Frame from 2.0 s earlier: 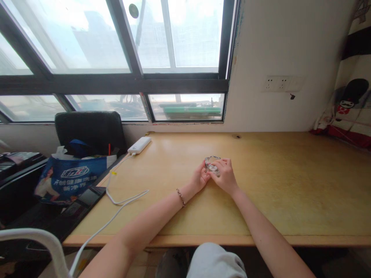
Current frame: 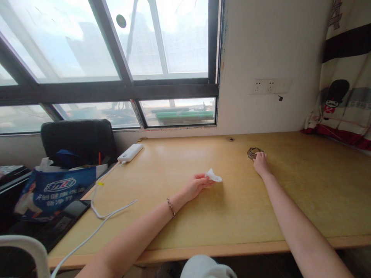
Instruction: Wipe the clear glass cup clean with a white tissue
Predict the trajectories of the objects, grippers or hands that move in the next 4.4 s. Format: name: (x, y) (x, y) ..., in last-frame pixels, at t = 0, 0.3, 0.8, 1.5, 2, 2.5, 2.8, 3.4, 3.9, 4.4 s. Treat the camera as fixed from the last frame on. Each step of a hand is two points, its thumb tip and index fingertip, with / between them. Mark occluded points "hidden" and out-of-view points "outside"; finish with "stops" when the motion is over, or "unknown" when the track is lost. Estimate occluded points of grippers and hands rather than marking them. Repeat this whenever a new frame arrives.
white tissue: (213, 176) (214, 176) (207, 170) (206, 173) (210, 167) (208, 175) (206, 168) (206, 169) (203, 178) (208, 174)
left hand: (209, 179)/(213, 178) (209, 179)/(214, 177) (207, 177)/(209, 174) (210, 181)/(209, 164) (207, 177)/(198, 160) (206, 180)/(209, 176) (202, 173)/(203, 171) (205, 177)/(204, 164) (202, 173)/(204, 171) (205, 179)/(208, 172)
right hand: (255, 158)/(254, 155) (254, 158)/(254, 155) (251, 157)/(256, 149) (209, 177)/(210, 170) (220, 172)/(215, 173) (218, 173)/(214, 165) (213, 176)/(213, 165) (217, 172)/(215, 169) (213, 175)/(213, 174) (219, 169)/(220, 169)

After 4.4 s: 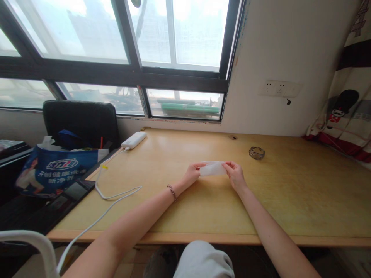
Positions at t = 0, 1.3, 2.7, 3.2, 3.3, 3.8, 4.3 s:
white tissue: (212, 168) (215, 167) (211, 164) (216, 170) (217, 171) (212, 178) (218, 167)
left hand: (209, 172)/(212, 166) (209, 168)/(210, 167) (209, 166)/(210, 163) (216, 174)/(213, 160) (217, 175)/(217, 166) (215, 173)/(220, 172) (220, 178)/(223, 179)
right hand: (224, 164)/(224, 164) (226, 163)/(229, 160) (220, 170)/(209, 165) (225, 161)/(215, 160) (227, 160)/(217, 159) (225, 163)/(211, 165) (231, 159)/(219, 157)

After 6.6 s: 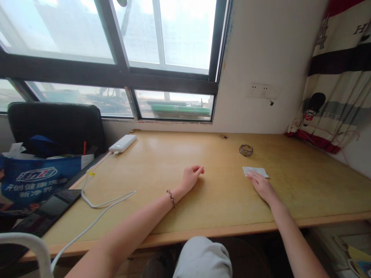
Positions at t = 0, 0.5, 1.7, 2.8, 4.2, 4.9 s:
left hand: (203, 168)/(204, 173) (199, 164)/(202, 166) (203, 166)/(207, 165) stops
right hand: (251, 179)/(247, 175) (221, 169)/(219, 160) (198, 167)/(192, 164) stops

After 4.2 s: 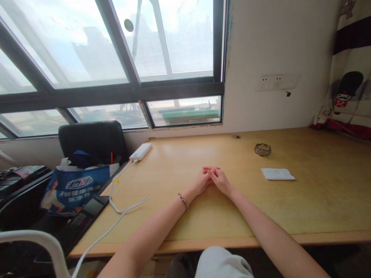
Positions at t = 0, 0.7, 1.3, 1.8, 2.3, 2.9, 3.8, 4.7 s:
clear glass cup: (263, 150) (263, 150) (263, 150) (263, 150) (263, 150) (264, 148) (239, 136) (172, 153)
white tissue: (278, 175) (278, 175) (278, 175) (236, 162) (218, 168) (220, 166) (214, 167) (211, 170)
left hand: (215, 170)/(219, 169) (215, 169)/(219, 169) (215, 170)/(216, 173) (217, 173)/(219, 173) (268, 158)/(269, 160) (280, 161)/(278, 155) (241, 145)/(242, 140) (173, 158)/(175, 154)
right hand: (209, 171)/(204, 169) (209, 171)/(203, 168) (249, 160)/(267, 158) (229, 163)/(234, 156) (209, 174)/(207, 173) (212, 173)/(212, 175) stops

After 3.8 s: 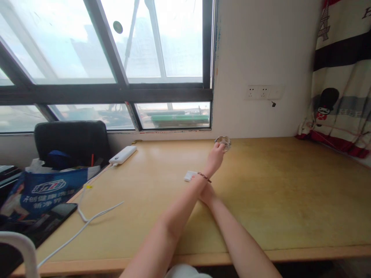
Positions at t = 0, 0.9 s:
clear glass cup: (223, 144) (156, 158)
white tissue: (192, 176) (184, 180)
left hand: (224, 153)/(225, 148) (156, 164)/(158, 159)

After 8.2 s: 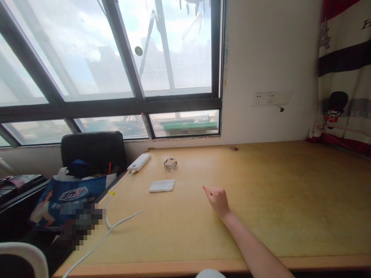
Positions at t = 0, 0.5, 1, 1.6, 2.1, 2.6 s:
white tissue: (162, 186) (162, 186) (162, 186) (200, 185) (206, 186) (207, 185)
right hand: (205, 188)/(210, 199) (209, 187)/(208, 190) (208, 188)/(210, 200) (215, 185)/(212, 188) unknown

